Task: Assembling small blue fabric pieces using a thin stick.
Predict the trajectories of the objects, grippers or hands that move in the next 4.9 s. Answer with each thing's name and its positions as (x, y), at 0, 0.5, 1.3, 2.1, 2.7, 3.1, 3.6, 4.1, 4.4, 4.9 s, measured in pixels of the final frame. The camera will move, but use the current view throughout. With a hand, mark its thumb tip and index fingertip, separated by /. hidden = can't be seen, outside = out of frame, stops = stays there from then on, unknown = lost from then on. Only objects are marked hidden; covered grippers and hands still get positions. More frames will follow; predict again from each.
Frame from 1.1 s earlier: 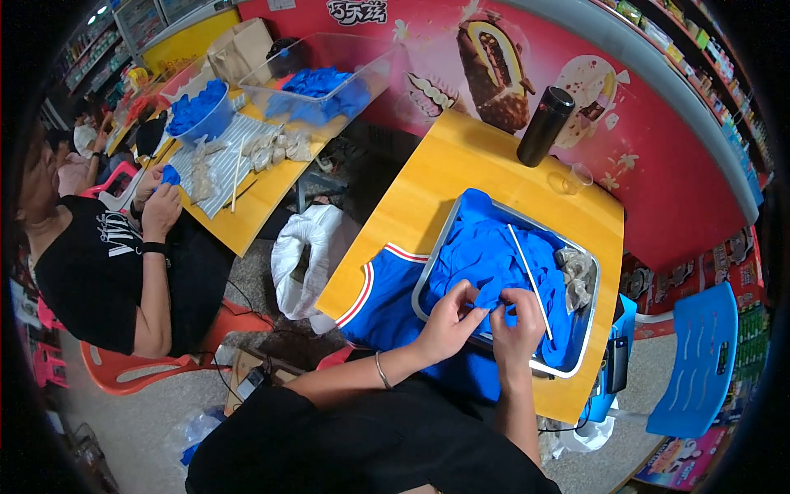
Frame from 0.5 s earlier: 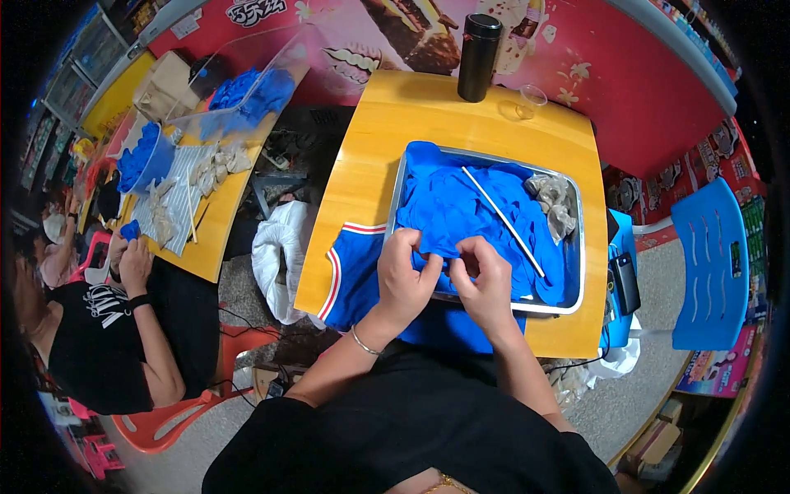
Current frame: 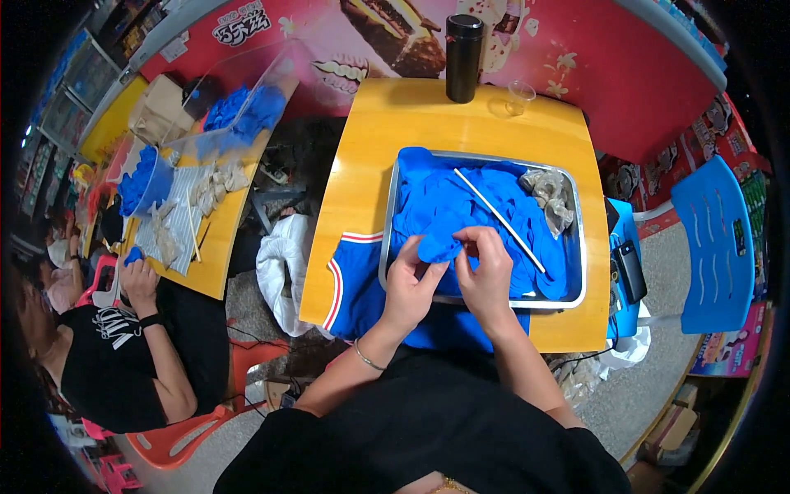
small blue fabric piece: (438, 247) (425, 246) (426, 249) (433, 255) (424, 257) (450, 268) (450, 268) (453, 272) (451, 286) (461, 269)
left hand: (447, 252)/(445, 239) (438, 252)/(438, 242) (431, 263)/(432, 243) (430, 258)/(427, 246) (416, 248)/(421, 243) (447, 261)/(441, 242) (439, 258)/(438, 237) (446, 278)/(450, 277) (445, 280)/(445, 284) (451, 267)/(450, 270)
right hand: (464, 243)/(465, 232) (452, 252)/(451, 246) (452, 250)/(454, 244) (452, 266)/(452, 263) (446, 254)/(449, 247) (465, 262)/(466, 259) (465, 267)/(468, 264) (466, 261)/(468, 256) (467, 273)/(469, 268) (480, 259)/(481, 250)

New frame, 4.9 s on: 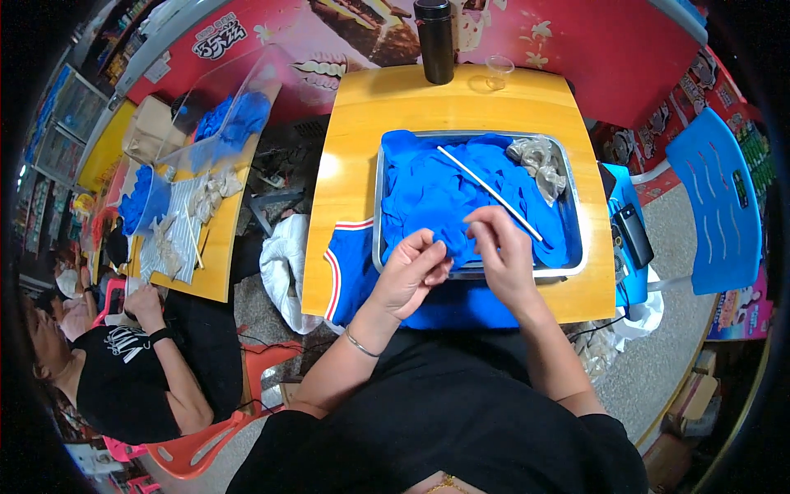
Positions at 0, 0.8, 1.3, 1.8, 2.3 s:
left hand: (442, 240)/(442, 245) (442, 241)/(435, 237) (447, 237)/(442, 232) (438, 237)/(435, 239) (430, 232)/(431, 225)
right hand: (471, 230)/(471, 221) (472, 244)/(473, 238) (455, 241)/(461, 237) (461, 234)/(469, 225) (459, 246)/(471, 236)

